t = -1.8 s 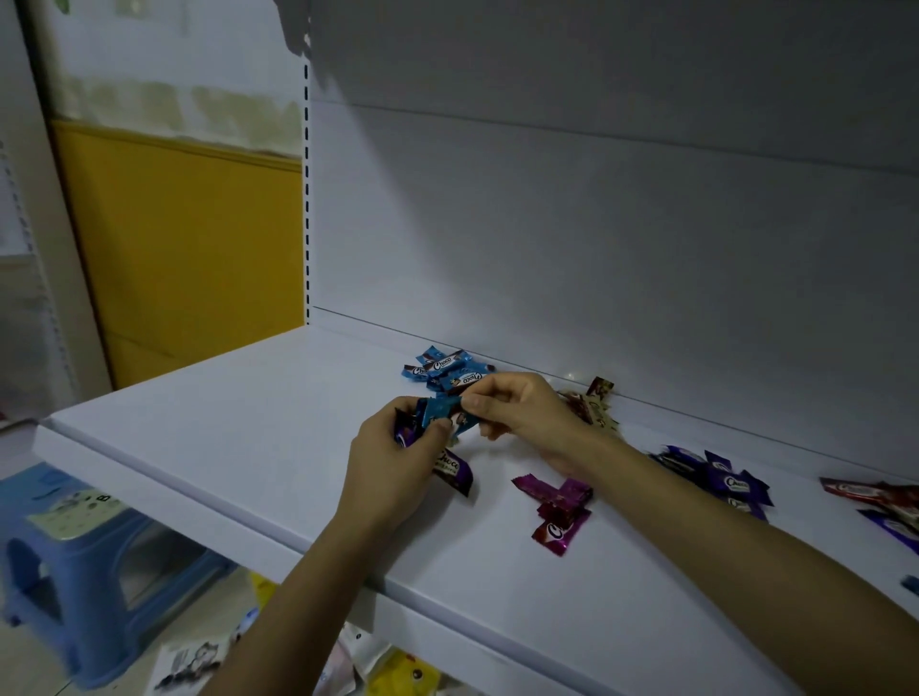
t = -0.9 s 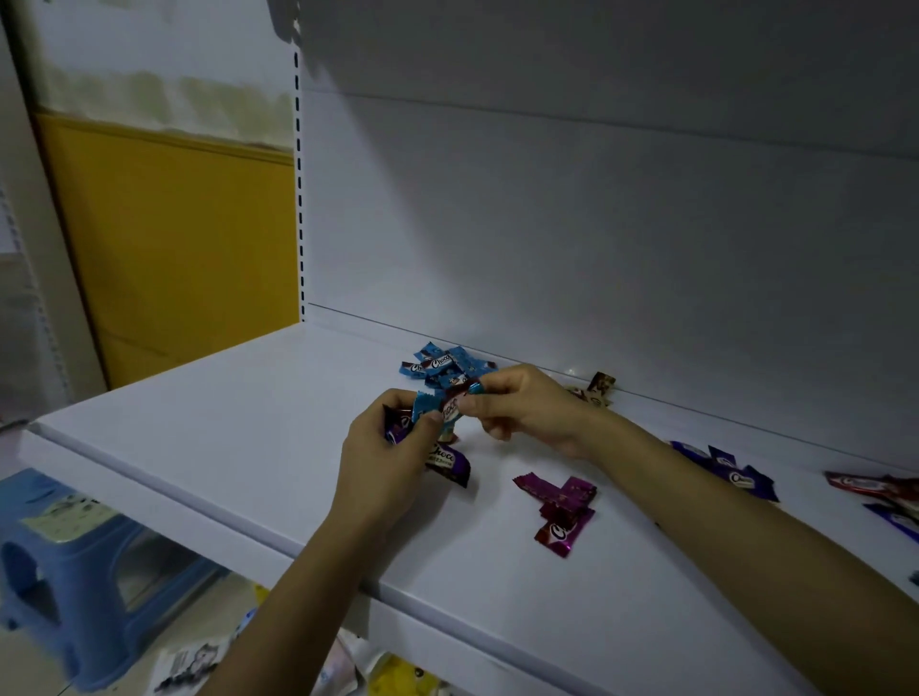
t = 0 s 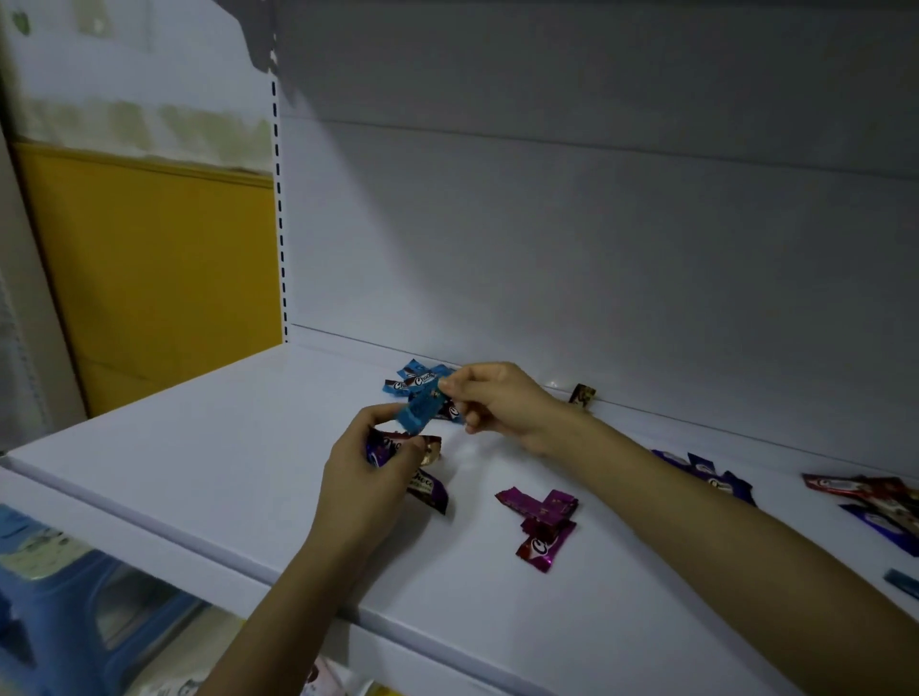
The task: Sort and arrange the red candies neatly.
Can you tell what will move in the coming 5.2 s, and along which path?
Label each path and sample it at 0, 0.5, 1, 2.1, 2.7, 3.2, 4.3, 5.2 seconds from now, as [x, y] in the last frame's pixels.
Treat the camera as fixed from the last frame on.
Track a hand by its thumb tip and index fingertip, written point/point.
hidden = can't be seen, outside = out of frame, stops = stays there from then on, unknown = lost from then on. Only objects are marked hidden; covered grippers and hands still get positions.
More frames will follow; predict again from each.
bunch of mixed candies: [396, 451] [397, 446] [381, 447] [415, 457] [397, 448] [409, 458] [417, 458] [392, 458]
blue candy packet: [424, 405] [427, 381] hidden hidden hidden hidden hidden hidden
purple candy packet: [424, 487] [428, 480] [422, 431] [673, 525] hidden hidden hidden hidden
gold candy packet: hidden [428, 443] hidden [456, 454] [538, 387] [577, 424] stops
left hand: [417, 433]/[413, 402] [414, 431]/[420, 419] [417, 430]/[417, 417] [446, 446]/[446, 444] [429, 420]/[428, 420] [444, 451]/[439, 423] [433, 439]/[449, 425] [370, 395]/[418, 388]
right hand: [440, 385]/[442, 393] [440, 354]/[443, 370] [424, 442]/[422, 420] [593, 436]/[594, 437] [550, 383]/[539, 380] [410, 447]/[427, 457] [645, 436]/[645, 425] [403, 475]/[391, 453]

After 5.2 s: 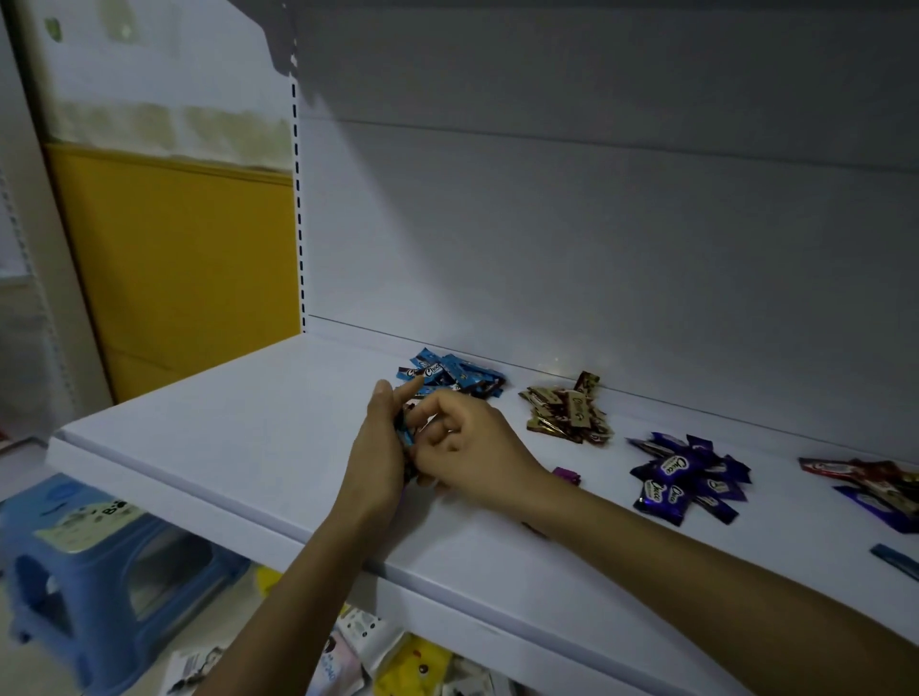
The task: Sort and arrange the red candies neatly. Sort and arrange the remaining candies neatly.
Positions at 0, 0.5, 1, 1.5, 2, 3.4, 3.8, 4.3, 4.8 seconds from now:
bunch of mixed candies: [406, 435] [403, 435] [380, 444] hidden hidden hidden hidden hidden hidden
purple candy packet: hidden [392, 503] [394, 488] [500, 436] [710, 466] hidden hidden hidden hidden
gold candy packet: hidden [407, 420] [376, 419] [428, 426] [573, 426] [535, 370] [563, 395] hidden hidden
left hand: [387, 378]/[430, 372] [387, 394]/[414, 381] [355, 376]/[397, 363] [426, 411]/[438, 395] [574, 419]/[587, 401] [532, 377]/[531, 343] [547, 382]/[547, 374] [880, 586]/[881, 487] outside
right hand: [417, 450]/[406, 430] [464, 350]/[465, 344] [386, 469]/[384, 446] [500, 437]/[492, 418] [702, 455]/[707, 457] [540, 367]/[534, 366] [566, 387]/[564, 400] [860, 497]/[846, 457] outside

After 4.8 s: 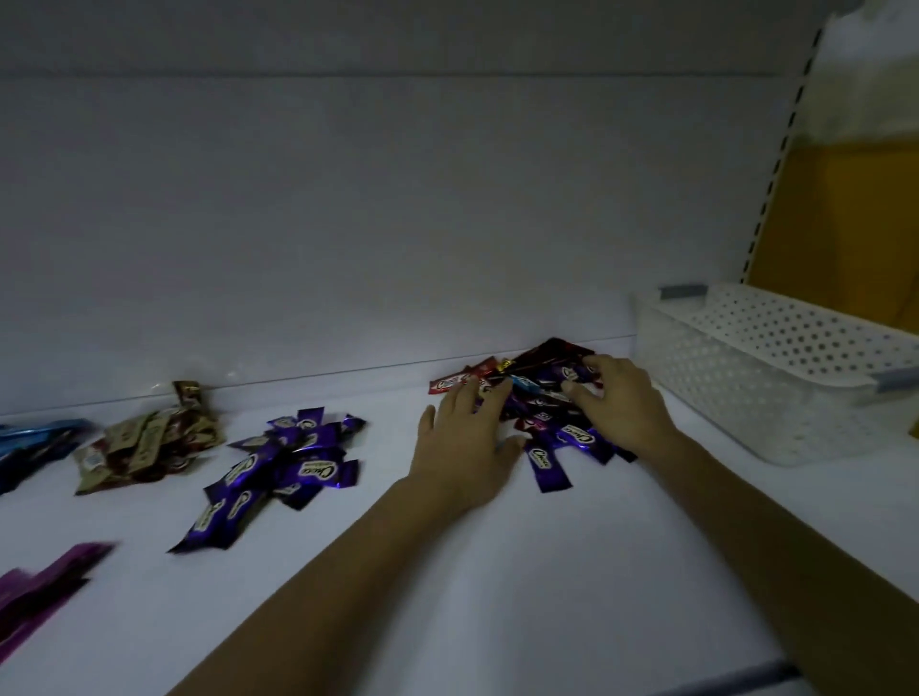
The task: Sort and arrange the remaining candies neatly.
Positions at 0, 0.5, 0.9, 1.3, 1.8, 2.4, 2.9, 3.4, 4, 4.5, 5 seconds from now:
bunch of mixed candies: hidden hidden hidden hidden [536, 414] [530, 431] [544, 405] [468, 354] [296, 411] [111, 486] outside
magenta candy packet: hidden hidden hidden hidden hidden hidden hidden hidden [360, 466] [228, 527] [281, 482]
red Choco candy packet: hidden hidden hidden hidden hidden hidden hidden [469, 344] [283, 405] [69, 485] outside
left hand: [525, 429]/[507, 372] [625, 451]/[556, 373] [597, 455]/[528, 365] [587, 451]/[533, 372] [592, 449]/[567, 406] [596, 482]/[547, 367] [560, 420]/[559, 375] [491, 342]/[480, 346] [340, 406]/[301, 395] [139, 488]/[85, 465] outside
right hand: [566, 383]/[584, 361] [584, 378]/[586, 399] [548, 378]/[556, 407] [535, 382]/[520, 407] [579, 355]/[558, 375] [553, 374]/[550, 412] [592, 349]/[580, 376] [572, 347]/[559, 382] [340, 406]/[325, 449] [195, 500]/[172, 480] [270, 490]/[262, 475]

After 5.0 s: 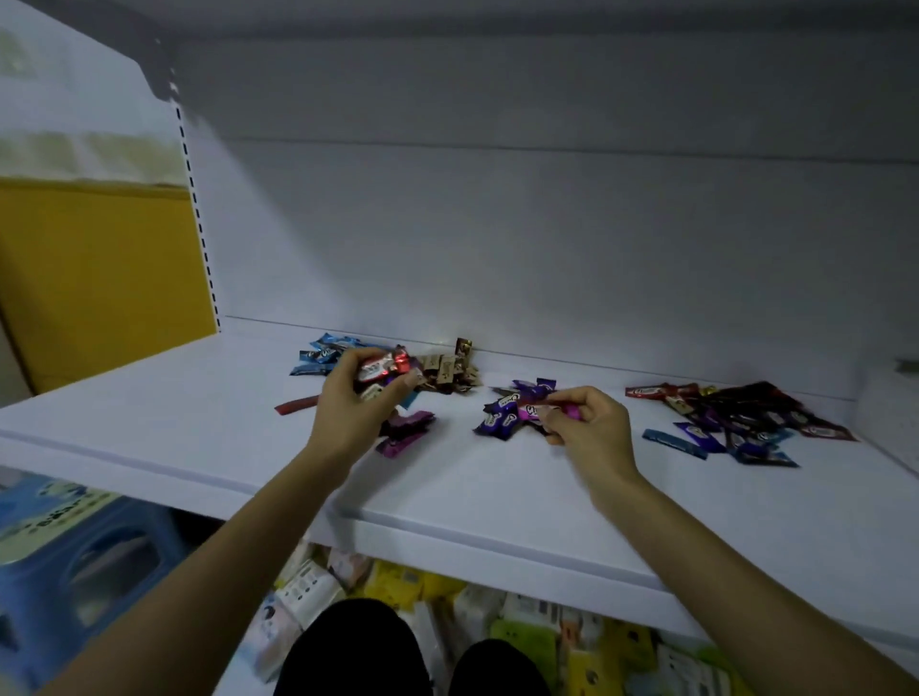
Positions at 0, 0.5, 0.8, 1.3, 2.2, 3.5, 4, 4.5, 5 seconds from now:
bunch of mixed candies: [385, 379] [342, 420] [356, 430] [361, 433] [345, 437] [353, 336] [341, 347] [391, 387] [402, 394]
magenta candy packet: [554, 410] [393, 426] [392, 422] hidden hidden hidden hidden hidden hidden
red Choco candy packet: [382, 366] [339, 403] [351, 409] [348, 408] [342, 406] hidden [316, 381] stops
blue candy packet: hidden [345, 444] [359, 459] [357, 464] [358, 465] [381, 334] [364, 343] hidden hidden
purple candy packet: hidden hidden hidden hidden hidden [356, 319] [348, 335] [493, 369] [521, 388]
purple candy packet: hidden hidden hidden hidden hidden hidden hidden [434, 399] [448, 417]
left hand: [412, 375]/[390, 354] [359, 418]/[349, 390] [362, 422]/[370, 397] [366, 427]/[371, 403] [362, 437]/[354, 383] [347, 320]/[356, 333] [323, 329]/[340, 346] [416, 370]/[422, 366] [424, 374]/[427, 378]
right hand: [544, 414]/[547, 402] [382, 436]/[395, 405] [378, 425]/[404, 398] [373, 440]/[396, 399] [356, 389]/[348, 386] [388, 336]/[386, 325] [358, 310]/[356, 314] [491, 371]/[491, 363] [521, 387]/[518, 382]

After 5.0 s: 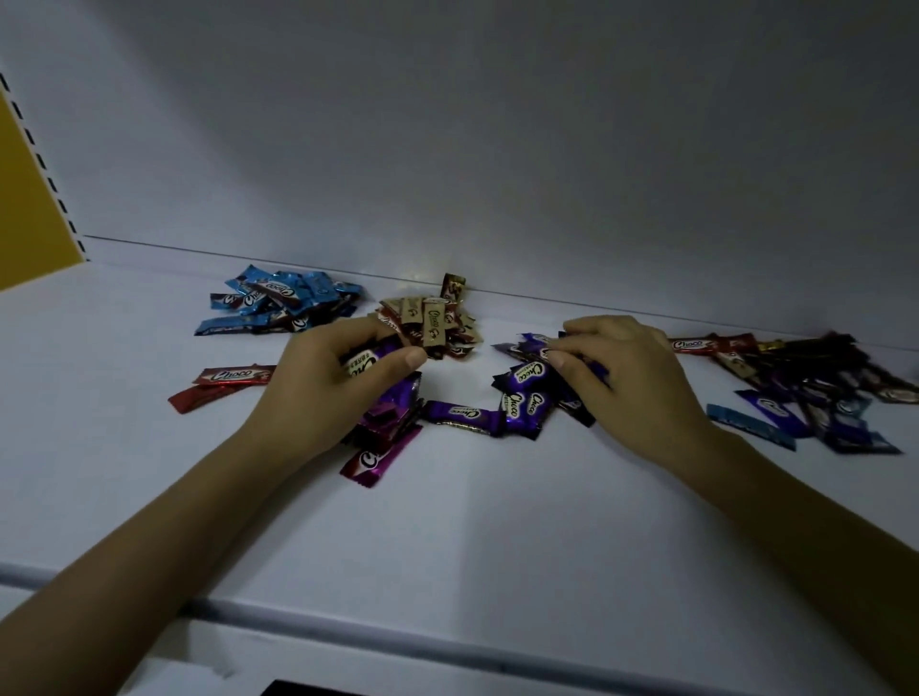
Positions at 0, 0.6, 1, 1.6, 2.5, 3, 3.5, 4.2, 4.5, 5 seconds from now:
bunch of mixed candies: [381, 373] [364, 337] [379, 348] [394, 351] [368, 351] hidden hidden hidden hidden hidden
purple candy packet: [461, 416] [536, 330] hidden hidden hidden hidden hidden hidden hidden hidden
purple candy packet: [369, 359] [365, 325] [391, 335] [567, 338] hidden hidden hidden hidden hidden hidden
purple candy packet: hidden hidden hidden [397, 334] [530, 295] [542, 341] [541, 344] hidden hidden hidden
purple candy packet: hidden hidden hidden hidden [368, 352] [434, 333] [561, 304] hidden hidden hidden
left hand: [419, 348]/[421, 351] [397, 351]/[389, 302] [414, 362]/[406, 292] [407, 361]/[407, 311] [381, 336]/[409, 298] [420, 359]/[415, 376] [428, 371]/[428, 288] [694, 428]/[711, 359] [827, 435]/[797, 357] [864, 405]/[782, 350]
right hand: [555, 351]/[547, 340] [535, 332]/[523, 317] [504, 315]/[497, 329] [576, 335]/[582, 342] [541, 309]/[541, 305] [537, 326]/[529, 323] [567, 301]/[563, 286] [677, 331]/[674, 334] [847, 368]/[857, 355] [869, 354]/[850, 357]

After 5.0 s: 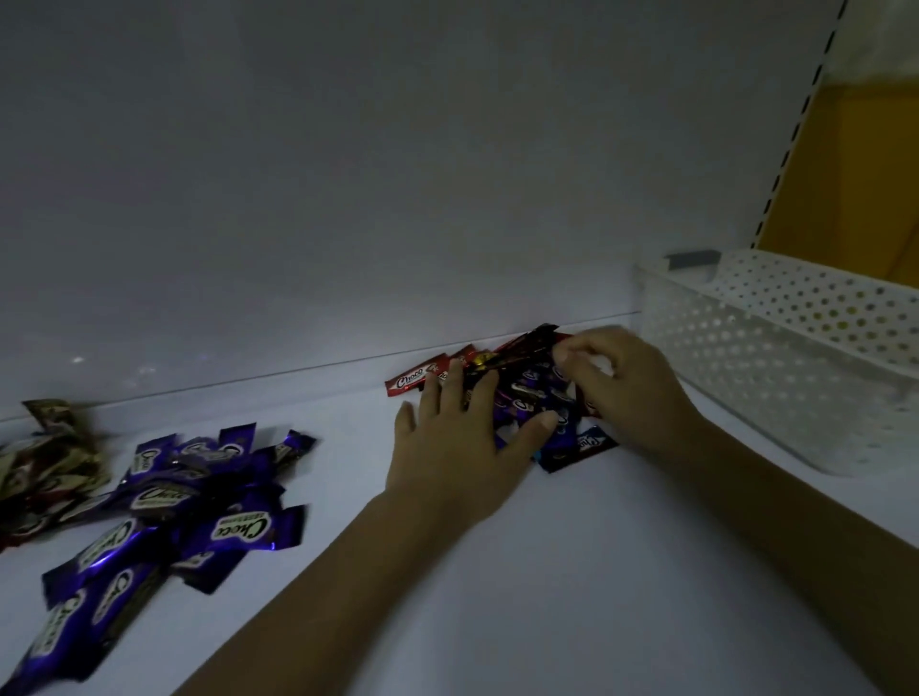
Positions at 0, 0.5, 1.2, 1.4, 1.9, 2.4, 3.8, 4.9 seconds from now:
bunch of mixed candies: [531, 409] [538, 423] [529, 426] [531, 425] [503, 414] [422, 374] outside outside
left hand: [548, 419]/[493, 363] [576, 464]/[504, 349] [571, 471]/[515, 369] [573, 474]/[516, 356] [539, 438]/[522, 400] [430, 349]/[433, 347] outside outside
right hand: [558, 348]/[549, 353] [554, 361]/[549, 350] [548, 359]/[580, 390] [547, 385]/[581, 425] [501, 400]/[490, 409] [463, 444]/[468, 381] [13, 488]/[83, 457] outside

